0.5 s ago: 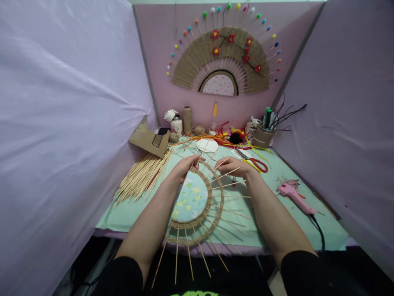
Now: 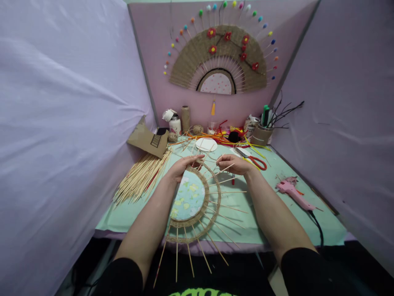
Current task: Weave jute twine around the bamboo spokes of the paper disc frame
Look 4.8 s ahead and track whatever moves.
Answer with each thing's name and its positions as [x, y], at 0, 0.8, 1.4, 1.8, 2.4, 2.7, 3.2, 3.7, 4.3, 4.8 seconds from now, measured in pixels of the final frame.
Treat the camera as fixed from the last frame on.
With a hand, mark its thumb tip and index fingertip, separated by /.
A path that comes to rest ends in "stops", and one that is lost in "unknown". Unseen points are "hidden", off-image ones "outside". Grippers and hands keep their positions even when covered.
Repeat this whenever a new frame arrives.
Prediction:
semicircular paper frame with bamboo spokes: [197, 203] [196, 200] [196, 197] [196, 197] [195, 195] [193, 190] [194, 185] [195, 184] [177, 171] [185, 175]
jute twine strand: [217, 167] [227, 162] [218, 174] [219, 172] [231, 161] [229, 162] [218, 173] [212, 165] [228, 161] [224, 158]
left hand: [199, 157]/[204, 156] [192, 154]/[198, 151] [188, 154]/[189, 153] [185, 159]/[198, 153] [185, 159]/[196, 150] [180, 156]/[190, 147] [178, 153]/[185, 145] [177, 153]/[184, 144] [155, 149]/[159, 138] [163, 149]/[168, 138]
right hand: [219, 164]/[217, 164] [229, 152]/[231, 155] [218, 174]/[221, 176] [221, 174]/[221, 174] [237, 148]/[236, 152] [234, 156]/[233, 160] [220, 175]/[218, 177] [217, 168]/[209, 160] [235, 162]/[230, 159] [238, 148]/[240, 148]

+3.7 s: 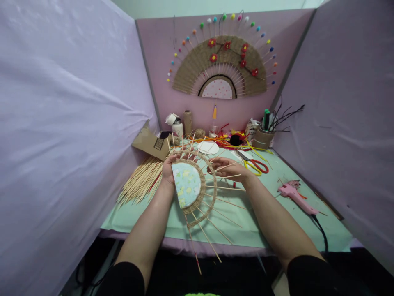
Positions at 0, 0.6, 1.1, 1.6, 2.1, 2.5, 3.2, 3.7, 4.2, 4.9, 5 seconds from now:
semicircular paper frame with bamboo spokes: [196, 186] [179, 173] [187, 177] [201, 183] [206, 184] [216, 181] [205, 169] [204, 170] [200, 168] stops
jute twine strand: [212, 167] [228, 164] [225, 161] [216, 160] [218, 163] [222, 158] [227, 157] [226, 159] [237, 156] [233, 155] [230, 159]
left hand: [179, 156]/[185, 147] [158, 152]/[162, 141] [165, 152]/[170, 141] [182, 156]/[187, 147] [191, 161]/[196, 159] [197, 162]/[203, 161] [195, 158]/[198, 156] [195, 158]/[197, 156] [191, 157]/[193, 154] [187, 155]/[190, 152] [186, 155]/[190, 152]
right hand: [217, 170]/[210, 162] [235, 164]/[230, 161] [238, 151]/[241, 151] [212, 159]/[210, 157] [214, 159]/[216, 164] [220, 156]/[221, 159] [226, 154]/[223, 153] [229, 161]/[225, 158] [243, 147]/[243, 152] [240, 148]/[235, 150] [232, 154]/[229, 154]

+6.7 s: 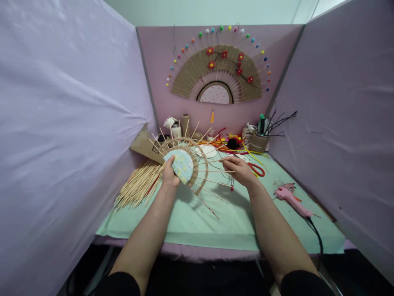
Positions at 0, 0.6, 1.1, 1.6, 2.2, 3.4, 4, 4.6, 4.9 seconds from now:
semicircular paper frame with bamboo spokes: [188, 163] [190, 164] [194, 167] [199, 161] [193, 158] [183, 150] [187, 153] [181, 152] [183, 151]
jute twine strand: [220, 164] [212, 173] [213, 166] [218, 164] [216, 164] [224, 166] [213, 176] stops
left hand: [174, 156]/[177, 152] [177, 158]/[180, 155] [181, 159]/[185, 155] [190, 161]/[194, 157] [196, 166]/[195, 157] [190, 161]/[185, 151] [199, 167]/[199, 154] [194, 167]/[202, 158] [193, 167]/[204, 158]
right hand: [223, 162]/[220, 163] [213, 174]/[211, 176] [214, 170]/[210, 162] [216, 163]/[212, 158] [216, 163]/[211, 160] [230, 163]/[227, 164] [215, 176]/[214, 180] [215, 176]/[211, 177] [215, 178]/[211, 179]

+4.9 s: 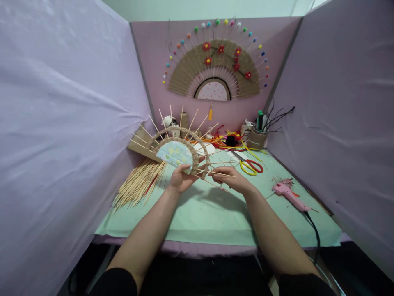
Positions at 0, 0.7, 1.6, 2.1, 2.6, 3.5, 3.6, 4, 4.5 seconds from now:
semicircular paper frame with bamboo spokes: [181, 149] [169, 147] [192, 131] [182, 144] [182, 144] [204, 148] [203, 148] [202, 147] [199, 145]
jute twine strand: [211, 174] [221, 166] [220, 166] [212, 169] [222, 166] [234, 165] stops
left hand: [191, 165]/[202, 156] [185, 160]/[191, 151] [212, 146]/[210, 145] [205, 156]/[205, 153] [205, 156]/[204, 153] [218, 169]/[225, 165] [218, 169]/[225, 165] [217, 170]/[225, 164] [212, 168]/[220, 161]
right hand: [213, 176]/[209, 176] [226, 165]/[224, 166] [222, 166]/[217, 166] [214, 171]/[211, 170] [224, 167]/[223, 168] [233, 157]/[233, 160] [233, 158]/[233, 161] [233, 158]/[233, 160] [238, 157]/[238, 158]

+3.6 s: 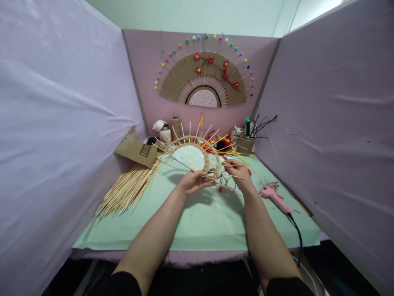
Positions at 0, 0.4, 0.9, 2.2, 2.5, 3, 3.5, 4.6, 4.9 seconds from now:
semicircular paper frame with bamboo spokes: [193, 153] [193, 153] [189, 151] [200, 154] [199, 154] [199, 154] [197, 153] [199, 153] [208, 159]
jute twine strand: [223, 170] [223, 171] [225, 170] [224, 167] [224, 166] [224, 166] [229, 166] stops
left hand: [207, 174]/[214, 170] [206, 175]/[215, 169] [202, 173]/[210, 166] [203, 180]/[212, 169] [202, 176]/[211, 171] [202, 176]/[213, 168] [200, 175]/[212, 164] [196, 176]/[209, 166] [203, 182]/[217, 175]
right hand: [223, 163]/[223, 166] [222, 163]/[222, 165] [226, 162]/[227, 163] [227, 161]/[229, 157] [228, 160]/[230, 157] [229, 159]/[231, 155] [235, 158]/[236, 155] [230, 161]/[230, 161] [229, 160]/[229, 161]

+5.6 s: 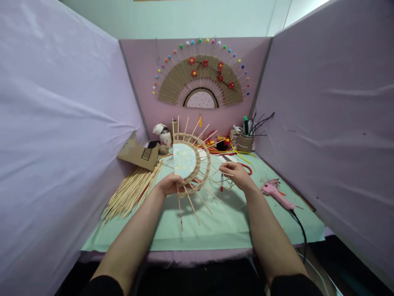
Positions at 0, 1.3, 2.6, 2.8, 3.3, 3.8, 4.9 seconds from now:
semicircular paper frame with bamboo spokes: [192, 160] [188, 165] [157, 160] [175, 165] [193, 174] [195, 174] [178, 183]
jute twine strand: [220, 172] [226, 169] [216, 170] [216, 174] [214, 179] [216, 175] [215, 175]
left hand: [185, 184]/[196, 177] [179, 188]/[189, 183] [152, 182]/[160, 172] [164, 189]/[178, 177] [178, 196]/[196, 184] [180, 196]/[197, 186] [170, 183]/[176, 180]
right hand: [219, 168]/[220, 171] [229, 164]/[230, 160] [241, 162]/[240, 159] [225, 183]/[220, 170] [215, 178]/[213, 180] [213, 173]/[213, 174] [216, 172]/[219, 174]

